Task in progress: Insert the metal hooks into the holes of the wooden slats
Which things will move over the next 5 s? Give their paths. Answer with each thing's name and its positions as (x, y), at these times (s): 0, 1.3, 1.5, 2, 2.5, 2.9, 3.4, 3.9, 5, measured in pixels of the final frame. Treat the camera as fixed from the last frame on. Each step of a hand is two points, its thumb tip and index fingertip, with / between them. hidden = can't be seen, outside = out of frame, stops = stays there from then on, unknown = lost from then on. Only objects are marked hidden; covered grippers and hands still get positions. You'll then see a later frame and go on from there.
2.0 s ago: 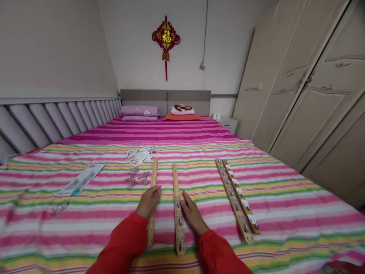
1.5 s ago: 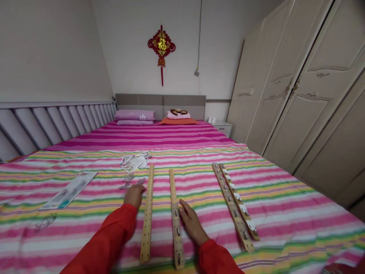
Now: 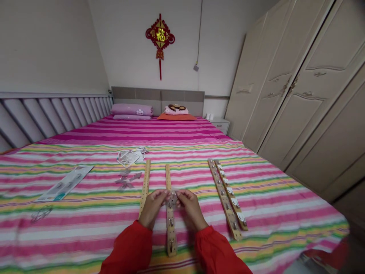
metal hook with clear pad: (172, 199) (172, 194) (174, 189) (170, 186) (169, 189) (169, 191) stops
left hand: (170, 192)/(170, 193) (171, 189)/(176, 188) (170, 184)/(171, 179) (171, 186)/(168, 184) (169, 189)/(167, 187) (168, 190)/(167, 188) (167, 191)/(167, 186) (168, 192)/(172, 187) (131, 184)/(132, 185)
right hand: (177, 192)/(176, 194) (173, 192)/(172, 190) (176, 188)/(175, 189) (175, 187)/(174, 190) (173, 191)/(174, 195) (173, 192)/(173, 196) (173, 192)/(172, 192) (173, 192)/(168, 186) unknown

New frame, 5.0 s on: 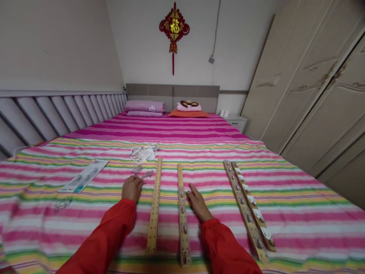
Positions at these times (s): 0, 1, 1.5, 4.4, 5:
metal hook with clear pad: hidden (184, 188) (182, 181) stops
left hand: (143, 182)/(144, 183) (186, 182)/(181, 182) (184, 178)/(180, 178) (145, 178)/(147, 176) (145, 175)/(146, 175)

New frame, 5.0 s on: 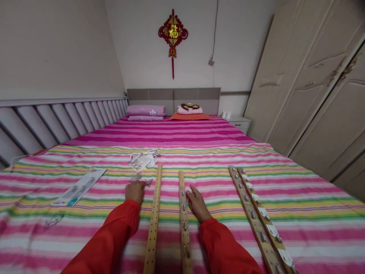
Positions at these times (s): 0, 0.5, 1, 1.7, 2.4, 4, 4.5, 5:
metal hook with clear pad: hidden (140, 183) (145, 191) (149, 200) (185, 181) (181, 182) stops
metal hook with clear pad: hidden hidden (142, 194) (146, 204) (131, 197) stops
left hand: (144, 185)/(145, 184) (142, 183)/(140, 183) (142, 194)/(142, 191) (144, 202)/(147, 199) (178, 183)/(177, 182) (180, 181)/(180, 177) (183, 182)/(184, 179) (184, 182)/(183, 176)
right hand: (187, 190)/(190, 184) (187, 190)/(190, 184) (186, 188)/(186, 190) (157, 196)/(159, 199) (189, 182)/(190, 184) (184, 182)/(187, 186) (184, 182)/(180, 178) (184, 179)/(184, 175)

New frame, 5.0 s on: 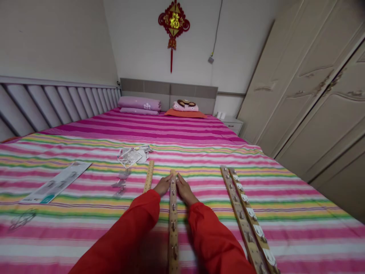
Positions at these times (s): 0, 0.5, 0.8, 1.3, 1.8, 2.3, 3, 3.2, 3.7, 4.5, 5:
metal hook with clear pad: (118, 195) (118, 195) (118, 195) (131, 213) (132, 223) (137, 230) (147, 251) (152, 247) (164, 211) (173, 170) (173, 171)
left hand: (175, 180)/(175, 174) (138, 174)/(141, 172) (118, 213)/(118, 206) (124, 219)/(123, 217) (120, 235)/(121, 227) (125, 242)/(125, 237) (132, 263)/(133, 260) (141, 254)/(141, 257) (157, 208)/(159, 205) (173, 169)/(172, 170) (172, 172)/(171, 173)
right hand: (176, 178)/(176, 173) (180, 188)/(180, 187) (184, 195)/(184, 195) (185, 203)/(186, 202) (166, 223)/(185, 198) (170, 230)/(186, 202) (158, 235)/(150, 242) (159, 236)/(157, 239) (170, 217)/(172, 211) (176, 170)/(178, 175) (176, 172)/(178, 176)

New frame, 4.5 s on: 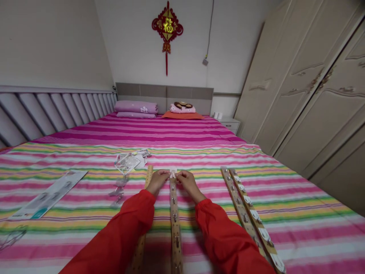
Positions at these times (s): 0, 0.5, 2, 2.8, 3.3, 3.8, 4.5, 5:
wooden slat with hooks: (175, 215) (175, 215) (175, 215) (175, 215) (175, 215) (175, 215) (175, 215) (175, 225)
left hand: (173, 173)/(171, 174) (172, 176)/(171, 177) (173, 180)/(176, 177) (172, 181)/(167, 172) (172, 182)/(168, 173) (173, 183)/(169, 178) (126, 224)/(129, 217) (115, 233)/(121, 227)
right hand: (176, 174)/(178, 179) (176, 176)/(179, 180) (173, 178)/(169, 178) (175, 180)/(177, 172) unknown

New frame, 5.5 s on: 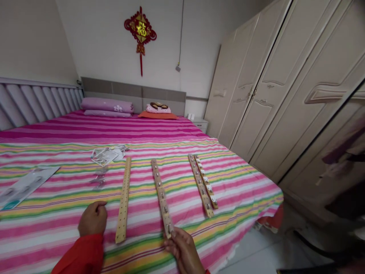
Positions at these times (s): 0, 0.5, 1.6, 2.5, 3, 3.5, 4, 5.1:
wooden slat with hooks: (160, 193) (188, 182) stops
bare wooden slat with holes: (124, 196) (124, 196) (124, 196) (142, 196) stops
metal hook with clear pad: (159, 184) (187, 175) stops
metal hook with clear pad: (157, 174) (185, 167) stops
metal hook with clear pad: (155, 167) (184, 161) stops
metal hook with clear pad: (154, 162) (182, 157) stops
metal hook with clear pad: hidden hidden (96, 186) (96, 186) (96, 187) (93, 192) (124, 208) (140, 230)
left hand: (103, 207)/(105, 203) (102, 206)/(106, 204) (100, 208)/(105, 206) (100, 209)/(105, 205) (102, 185)/(98, 186) (95, 192)/(94, 193) (121, 210)/(125, 205) (140, 224)/(141, 223)
right hand: (173, 230)/(169, 231) (195, 211)/(194, 211) (136, 235)/(134, 239) (142, 232)/(141, 235) (156, 224)/(151, 232) (158, 224)/(154, 231) (155, 218)/(154, 222) (144, 230)/(146, 220)

